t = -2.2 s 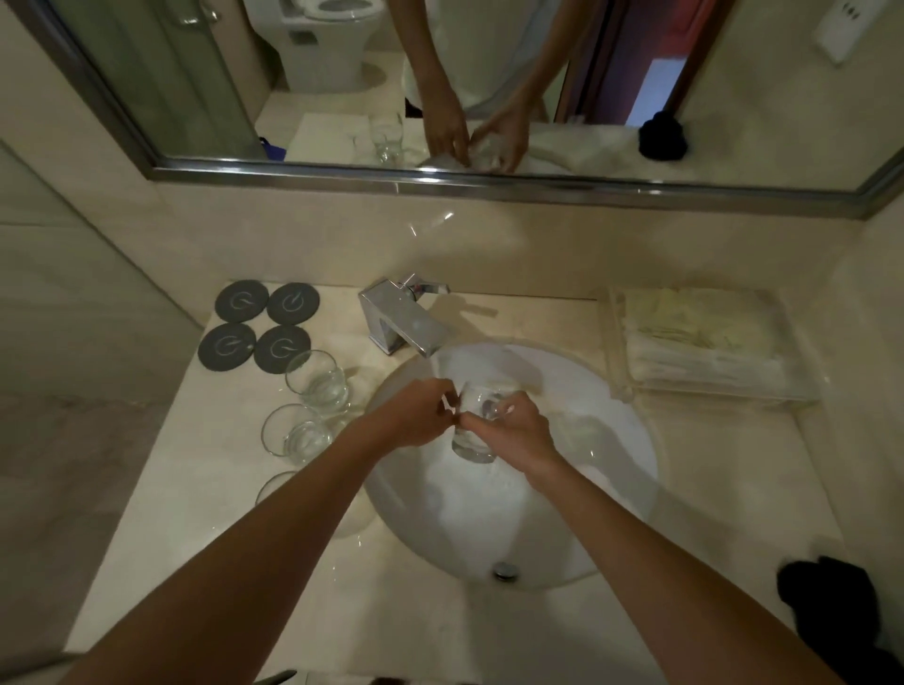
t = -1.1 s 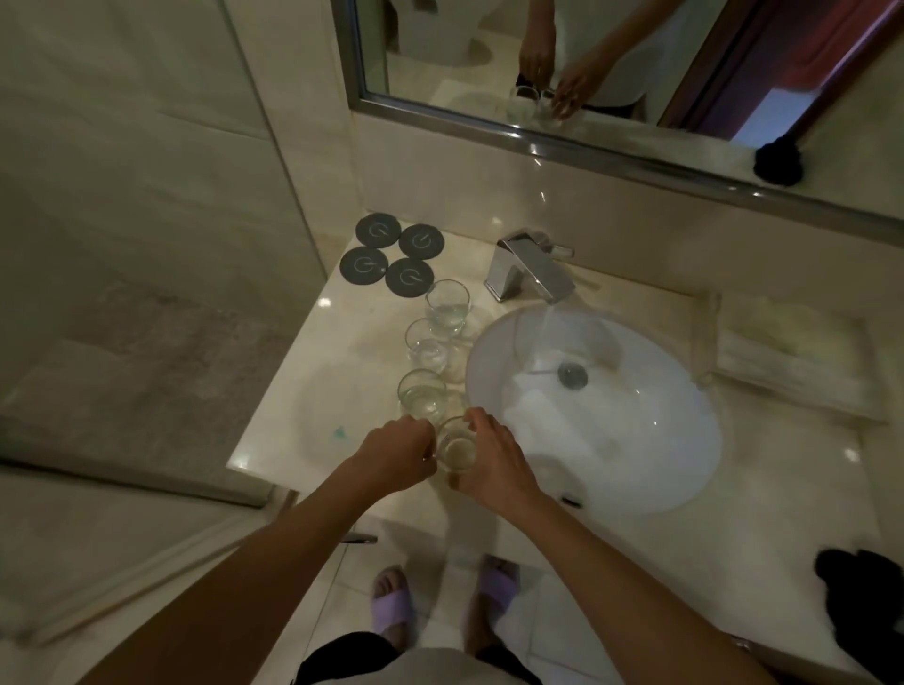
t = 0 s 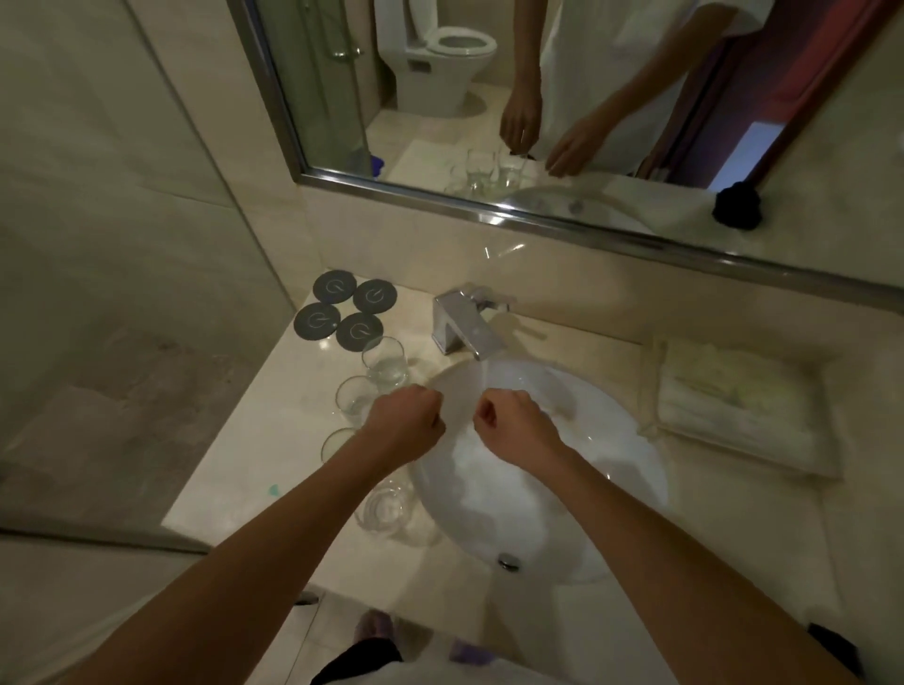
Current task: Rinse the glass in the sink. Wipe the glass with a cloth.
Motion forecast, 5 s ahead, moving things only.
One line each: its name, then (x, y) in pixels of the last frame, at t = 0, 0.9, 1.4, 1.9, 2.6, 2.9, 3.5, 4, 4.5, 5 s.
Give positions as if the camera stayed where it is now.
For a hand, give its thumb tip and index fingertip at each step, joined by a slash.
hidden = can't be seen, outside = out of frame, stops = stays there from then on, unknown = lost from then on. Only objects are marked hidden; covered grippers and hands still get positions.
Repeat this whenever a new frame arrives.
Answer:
dark navy cloth: (836, 647) (836, 647) (836, 647) (836, 647) (816, 674) (766, 669) (580, 486) (487, 446) (525, 424) (549, 422)
left hand: (433, 410)/(426, 420) (512, 328)/(505, 310) (514, 329)/(513, 312) (614, 433)/(607, 426) (756, 590)/(739, 583) (720, 574)/(706, 568) (560, 427)/(580, 433) (460, 367)/(478, 372) (514, 343)/(485, 377) (555, 375)/(541, 401)
right hand: (478, 414)/(480, 420) (526, 339)/(534, 340) (535, 355)/(542, 357) (654, 470)/(661, 463) (781, 680)/(813, 635) (772, 612)/(777, 626) (575, 462)/(596, 457) (490, 398)/(512, 431) (571, 354)/(582, 417) (580, 357)/(564, 381)

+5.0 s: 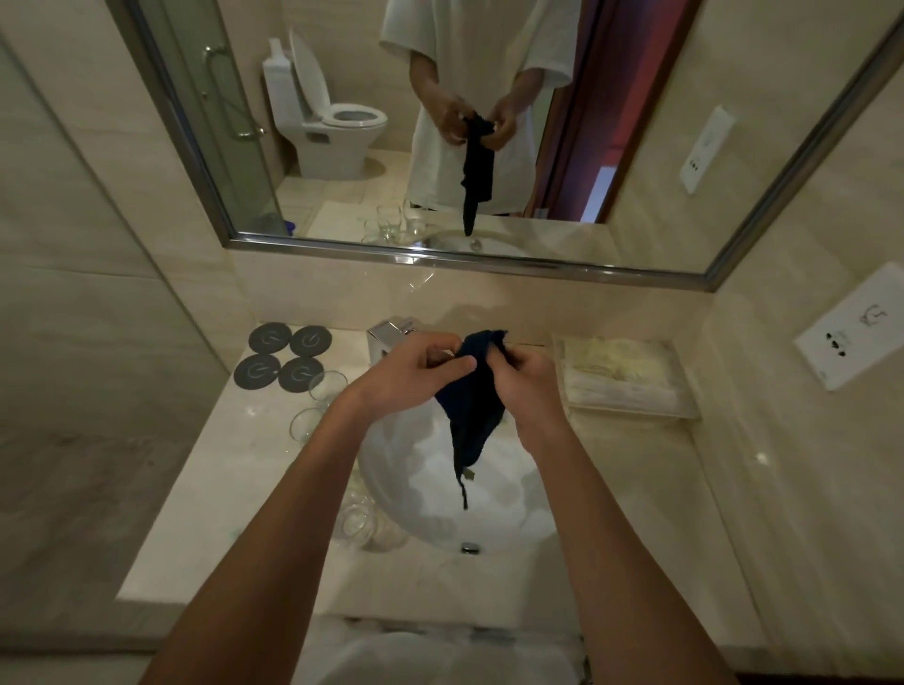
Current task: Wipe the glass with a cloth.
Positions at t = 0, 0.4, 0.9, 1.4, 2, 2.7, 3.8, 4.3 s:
clear drinking glass: (356, 520) (356, 520) (356, 520) (356, 520) (356, 520) (356, 520) (356, 508) (408, 416)
dark navy cloth: (473, 400) (456, 410) (431, 364) (466, 404) (461, 403) (439, 397) (429, 462) (438, 422)
left hand: (468, 358)/(462, 377) (422, 313)/(429, 327) (404, 268)/(415, 282) (448, 329)/(458, 340) (473, 344)/(487, 346) (391, 309)/(408, 319) (364, 531)/(368, 467) (419, 382)/(405, 381)
right hand: (486, 345)/(478, 366) (486, 358)/(511, 387) (508, 372)/(521, 401) (482, 330)/(481, 359) (511, 334)/(502, 352) (470, 365)/(451, 361) (452, 405)/(435, 410) (431, 397)/(426, 378)

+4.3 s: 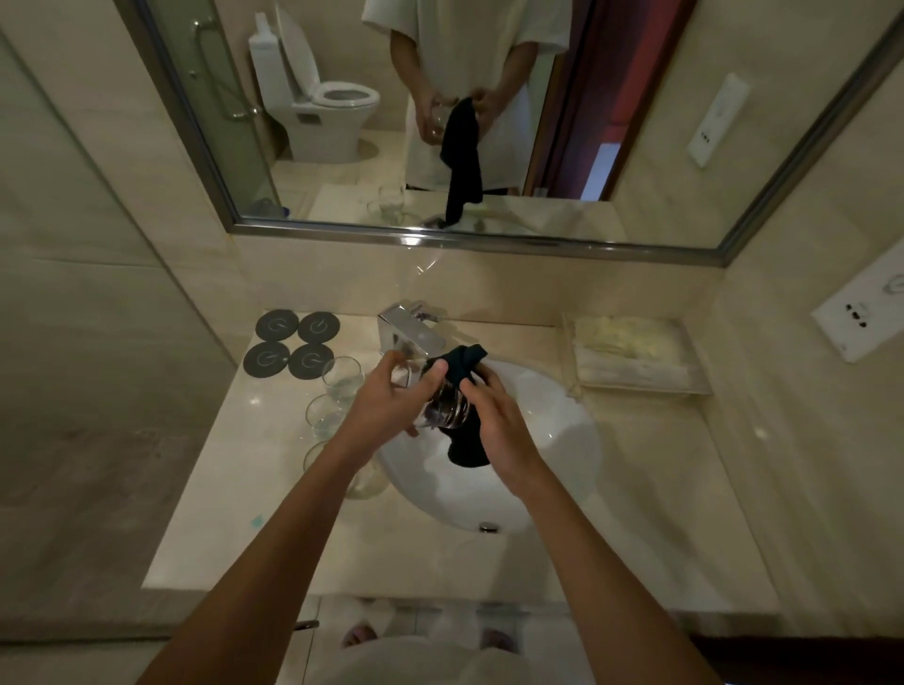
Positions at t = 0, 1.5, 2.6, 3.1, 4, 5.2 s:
clear drinking glass: (435, 397) (500, 329) (475, 319) (483, 324) (520, 327) (519, 330)
dark navy cloth: (465, 403) (507, 322) (500, 320) (502, 320) (513, 340) (509, 351)
left hand: (445, 363)/(427, 363) (478, 281)/(499, 312) (469, 281)/(450, 300) (461, 289)/(481, 315) (493, 283)/(485, 314) (496, 281)/(489, 314)
right hand: (458, 377)/(449, 359) (518, 322)/(497, 314) (555, 258)/(514, 279) (481, 312)/(497, 291) (525, 298)/(519, 297) (522, 301)/(502, 309)

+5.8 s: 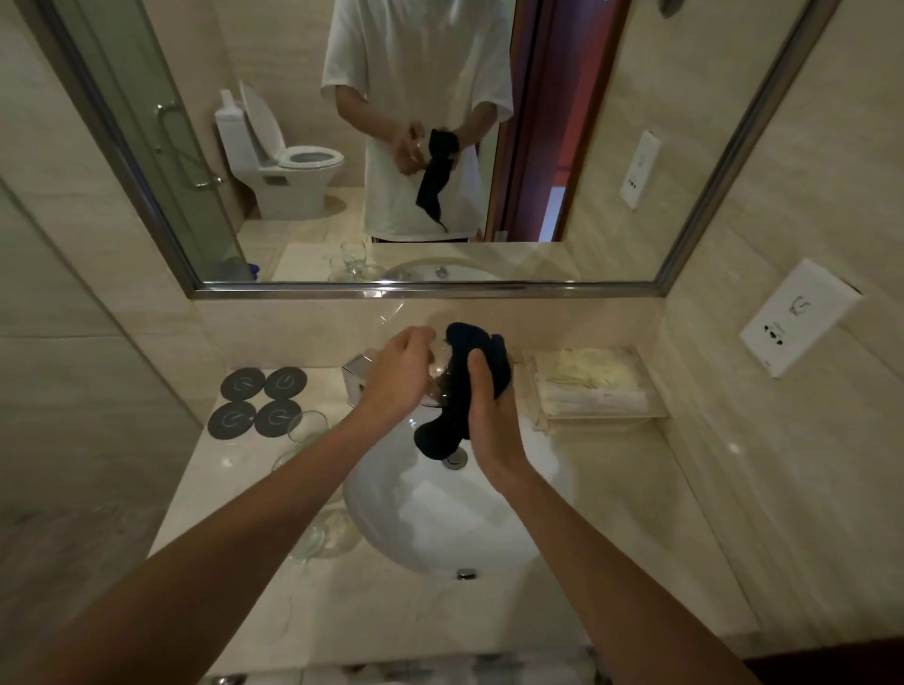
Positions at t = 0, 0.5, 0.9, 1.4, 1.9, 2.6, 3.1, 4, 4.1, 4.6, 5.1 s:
clear drinking glass: (436, 380) (415, 385) (445, 379) (439, 370) (437, 379) (431, 401) (435, 386) (434, 392) (435, 391) (424, 395) (414, 402)
dark navy cloth: (465, 384) (454, 380) (436, 430) (445, 425) (489, 358) (476, 390) (470, 390) (469, 396) (466, 403) (460, 398) (446, 414)
left hand: (427, 326)/(433, 358) (424, 343)/(439, 374) (461, 359)/(442, 352) (463, 395)/(439, 349) (451, 370)/(454, 354) (458, 354)/(445, 376) (429, 336)/(455, 355) (427, 364)/(425, 388) (430, 374)/(432, 384) (408, 356)/(412, 377) (418, 375)/(434, 395)
right hand: (468, 351)/(469, 340) (437, 385)/(468, 343) (458, 359)/(423, 371) (487, 367)/(437, 371) (518, 330)/(475, 328) (451, 374)/(462, 351) (445, 364)/(483, 340) (447, 354)/(469, 348) (442, 354)/(452, 357) (427, 373)/(441, 360) (410, 449)/(421, 385)

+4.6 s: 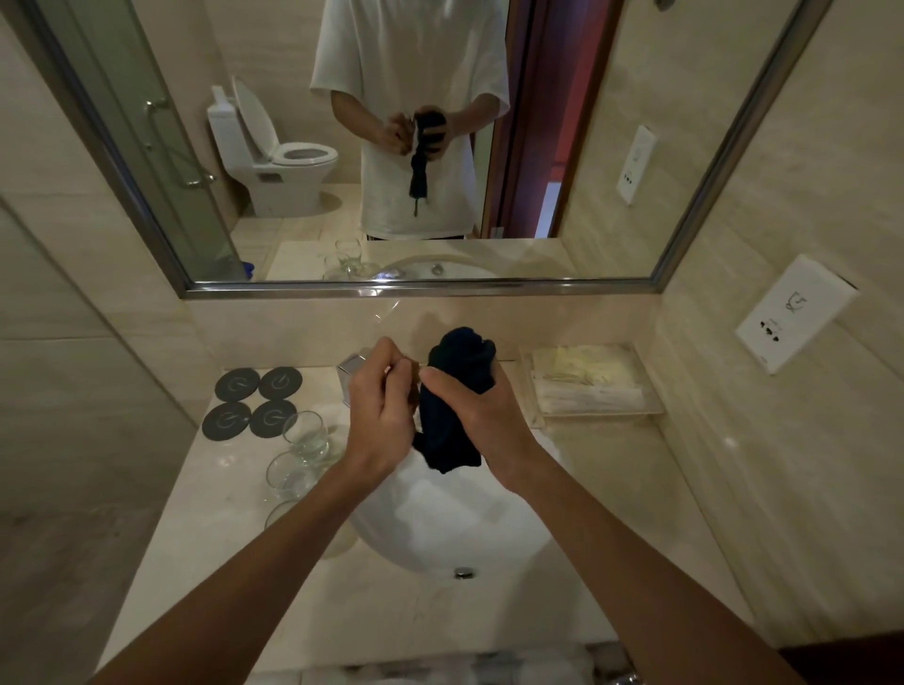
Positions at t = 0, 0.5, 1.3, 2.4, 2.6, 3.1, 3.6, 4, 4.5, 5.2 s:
clear drinking glass: (418, 395) (408, 403) (431, 407) (417, 399) (431, 399) (423, 419) (436, 435) (437, 459) (436, 434) (431, 457)
dark navy cloth: (455, 398) (440, 415) (456, 431) (476, 414) (475, 426) (445, 479) (448, 405) (447, 398) (437, 509) (443, 419)
left hand: (401, 357)/(406, 378) (412, 375)/(429, 395) (424, 371)/(427, 383) (389, 384)/(410, 391) (389, 366)/(408, 374) (367, 387)/(385, 390) (391, 394)/(416, 414) (406, 419)/(428, 441) (383, 393)/(400, 408) (409, 399)/(441, 434)
right hand: (421, 373)/(435, 360) (405, 451)/(415, 386) (435, 363)/(427, 389) (451, 361)/(441, 345) (437, 390)/(452, 344) (413, 414)/(418, 421) (425, 416)/(444, 388) (425, 403)/(423, 401) (414, 427)/(408, 436) (420, 430)/(437, 406)

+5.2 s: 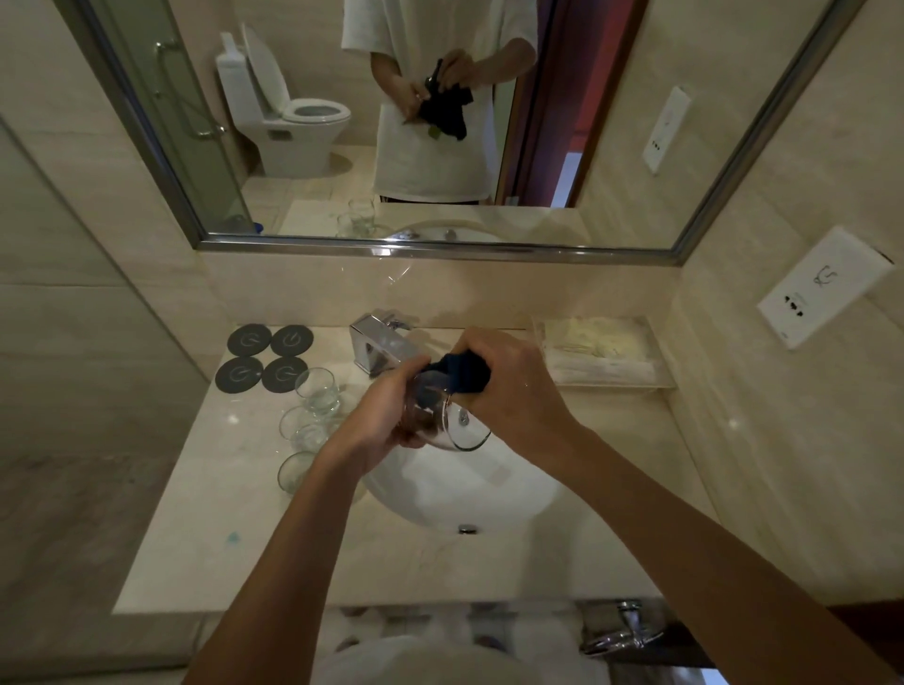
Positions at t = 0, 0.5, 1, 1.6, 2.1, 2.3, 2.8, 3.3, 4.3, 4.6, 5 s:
clear drinking glass: (446, 411) (430, 386) (432, 375) (437, 398) (434, 377) (435, 381) (429, 386) (446, 375) (449, 401) (437, 377) (440, 388)
dark navy cloth: (460, 374) (453, 422) (444, 427) (447, 376) (422, 459) (446, 444) (465, 366) (454, 441) (482, 444) (494, 357) (481, 390)
left hand: (426, 354)/(457, 389) (383, 343)/(413, 358) (385, 332)/(410, 331) (417, 336)/(435, 367) (393, 327)/(418, 331) (387, 332)/(413, 332) (388, 350)/(416, 369) (407, 335)/(431, 339) (469, 421)/(460, 354) (468, 416)/(446, 327) (468, 429)/(457, 338)
right hand: (437, 384)/(456, 361) (414, 397)/(426, 370) (417, 386)/(412, 381) (453, 386)/(443, 356) (413, 393)/(401, 403) (421, 397)/(408, 401) (454, 379)/(466, 357) (444, 382)/(444, 382) (448, 407)/(453, 398) (468, 374)/(494, 333) (467, 408)/(467, 373)

